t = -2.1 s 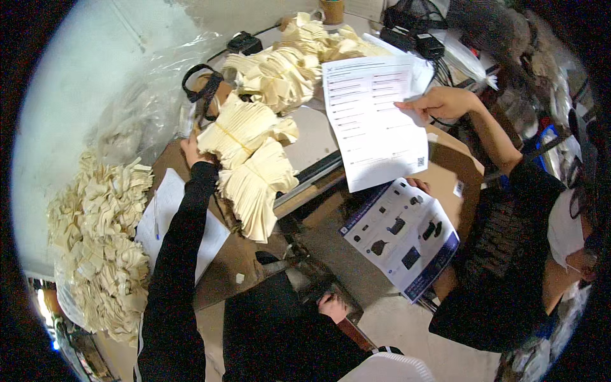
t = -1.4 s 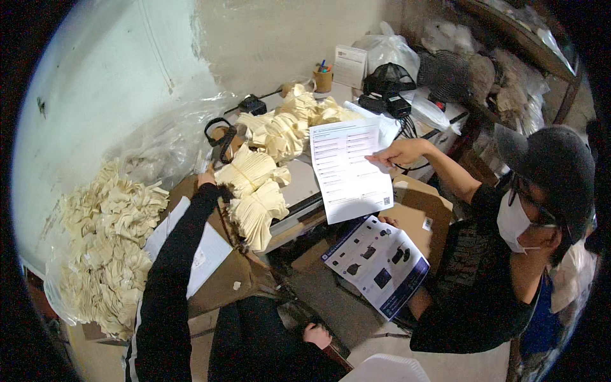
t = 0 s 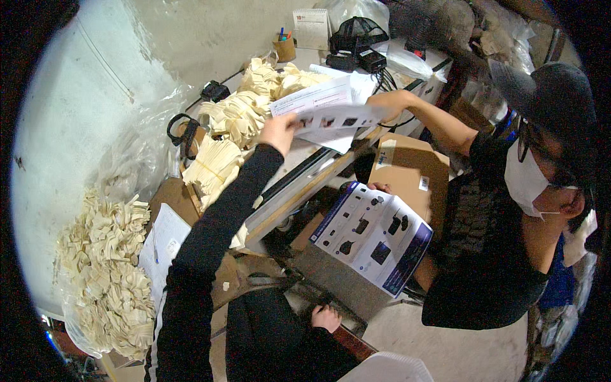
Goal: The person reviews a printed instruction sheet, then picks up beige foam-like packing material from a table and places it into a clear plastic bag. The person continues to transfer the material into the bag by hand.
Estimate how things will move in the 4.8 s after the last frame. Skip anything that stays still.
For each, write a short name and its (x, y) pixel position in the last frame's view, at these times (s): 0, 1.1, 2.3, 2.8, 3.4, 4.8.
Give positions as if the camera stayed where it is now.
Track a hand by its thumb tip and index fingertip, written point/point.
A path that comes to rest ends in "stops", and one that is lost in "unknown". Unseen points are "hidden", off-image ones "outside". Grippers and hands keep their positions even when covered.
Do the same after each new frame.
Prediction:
printed instruction sheet with photos: (332, 119) (270, 178) (209, 258) (267, 265) (290, 255) (281, 253)
left hand: (296, 126)/(300, 118) (266, 114)/(278, 95) (189, 305)/(175, 289) (252, 283)/(235, 263) (263, 265)/(261, 256) (256, 268)/(252, 259)
right hand: (342, 253)/(348, 251) (369, 225)/(365, 225) (276, 261)/(274, 247) (306, 191)/(295, 199) (319, 231)/(314, 225) (270, 278)/(271, 231)

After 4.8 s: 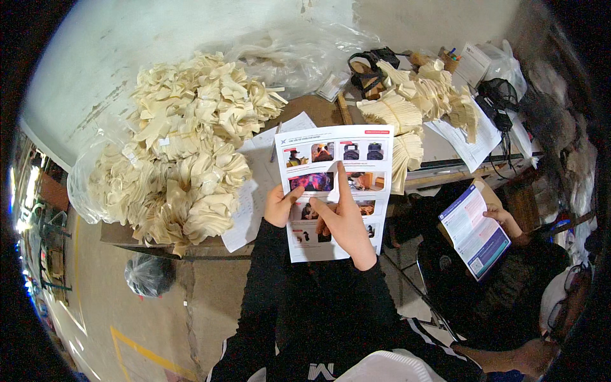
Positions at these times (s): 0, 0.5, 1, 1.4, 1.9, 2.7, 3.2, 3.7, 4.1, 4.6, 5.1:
left hand: (301, 189)/(302, 180) (300, 188)/(303, 181) (293, 190)/(301, 180) (289, 190)/(299, 180) (287, 189)/(297, 176) (286, 190)/(294, 179) (288, 187)/(294, 175) (291, 185)/(298, 170) (285, 186)/(292, 174) stops
right hand: (316, 203)/(342, 167) (350, 202)/(374, 173) (298, 229)/(314, 192) (296, 231)/(312, 190) (297, 231)/(309, 190) (297, 233)/(308, 192) (299, 248)/(342, 181) (398, 261)/(407, 177) (354, 237)/(351, 212) (439, 243)/(405, 174) (308, 261)/(302, 265)

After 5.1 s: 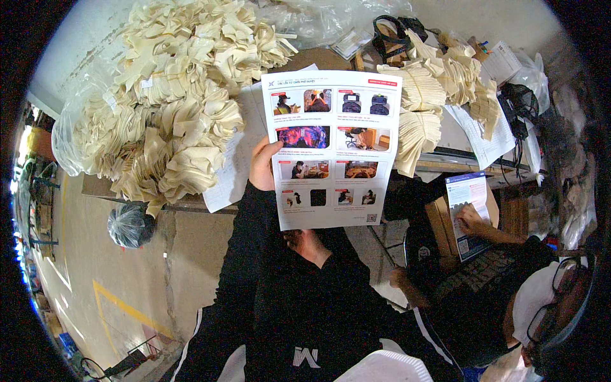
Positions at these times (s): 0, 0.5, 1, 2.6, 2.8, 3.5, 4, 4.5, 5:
printed instruction sheet with photos: (331, 149) (331, 148) (331, 149) (330, 152) (329, 147) (322, 144) (326, 137) stops
left hand: (277, 142)/(288, 133) (276, 143)/(287, 131) (279, 141)/(290, 131) (277, 143)/(289, 134) (277, 141)/(287, 129) (276, 134)/(286, 121) (274, 133)/(284, 120) unknown
right hand: (293, 226)/(286, 229) (291, 224)/(285, 226) (289, 225)/(284, 227) (289, 229)/(285, 230) (289, 231)/(286, 230) (293, 222)/(286, 226) (323, 236)/(312, 233) (373, 207)/(368, 205) (376, 210)/(371, 206)

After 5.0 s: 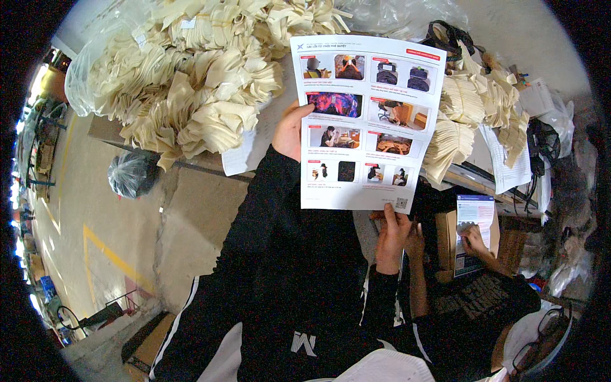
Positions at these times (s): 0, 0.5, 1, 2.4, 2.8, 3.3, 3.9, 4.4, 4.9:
printed instruction sheet with photos: (364, 122) (235, 134) (264, 122) (246, 159) hidden hidden hidden hidden hidden
left hand: (312, 107)/(323, 93) (276, 103)/(299, 107) (306, 105)/(325, 110) (291, 145)/(293, 134) (280, 251)/(283, 239) (259, 248)/(259, 238) (239, 240)/(244, 241) (128, 185)/(134, 182) (106, 94)/(112, 89)
right hand: (391, 206)/(387, 201) (272, 276)/(247, 268) (291, 258)/(297, 211) (376, 226)/(387, 207) (334, 211)/(330, 198) (270, 162)/(286, 140) (284, 178)/(291, 155) (260, 76)/(284, 49) (110, 52)/(114, 44)

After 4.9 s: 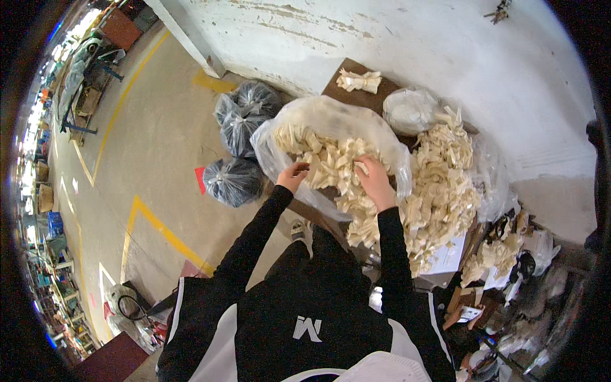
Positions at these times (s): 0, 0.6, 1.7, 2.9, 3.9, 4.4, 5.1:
large clear plastic bag: (329, 153) (329, 153) (329, 153) (334, 145) (338, 143) (337, 144) (358, 137)
large stacked bundle of beige pieces: (336, 167) (332, 163) (335, 171) (504, 198) (448, 144) stops
small bundle of beige pieces: hidden hidden hidden hidden (339, 137) (345, 134) (410, 207)
left hand: (304, 171)/(307, 165) (315, 133)/(306, 126) (329, 155)/(330, 130) (285, 147)/(268, 116) (294, 164)/(280, 130) (295, 164)/(282, 131) (349, 140)/(339, 104)
right hand: (358, 172)/(357, 158) (365, 157)/(364, 140) (338, 188)/(343, 177) (497, 221)/(507, 221) (332, 129)/(331, 118) (340, 138)/(349, 118) (424, 215)/(420, 197)

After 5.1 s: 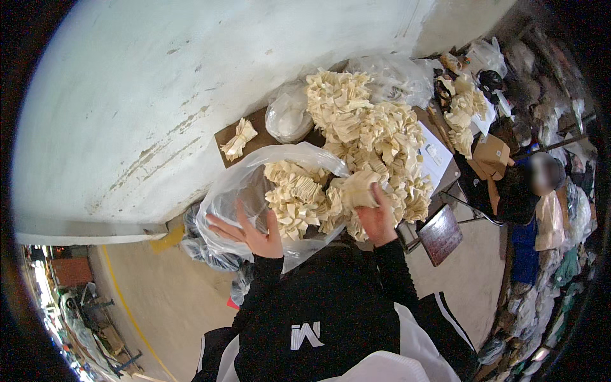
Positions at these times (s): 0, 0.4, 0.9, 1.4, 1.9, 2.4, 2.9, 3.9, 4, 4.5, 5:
small bundle of beige pieces: (361, 189) (418, 181) hidden hidden hidden hidden hidden hidden hidden hidden hidden
ruffled bundle of beige pieces: (296, 202) (296, 202) (296, 202) (287, 212) (297, 208) (288, 219) (282, 223) (349, 118) (337, 90) (302, 76) (285, 85)
left hand: (270, 210)/(236, 200) (272, 226)/(252, 209) (273, 224)/(253, 211) (268, 237)/(255, 229) (302, 209)/(268, 207) (259, 219)/(273, 214) (255, 228)/(267, 222) (263, 253)/(258, 242) (255, 256)/(244, 240) (256, 244)/(236, 221) (263, 232)/(248, 210)
right hand: (375, 183)/(360, 173) (406, 178)/(435, 170) (314, 202)/(318, 179) (301, 222)/(303, 201) (313, 203)/(313, 196) (302, 202)/(308, 203) (295, 224)/(299, 217) (389, 136)/(375, 131) (383, 116)/(368, 111) (326, 81)/(323, 85) (317, 222)/(298, 214)

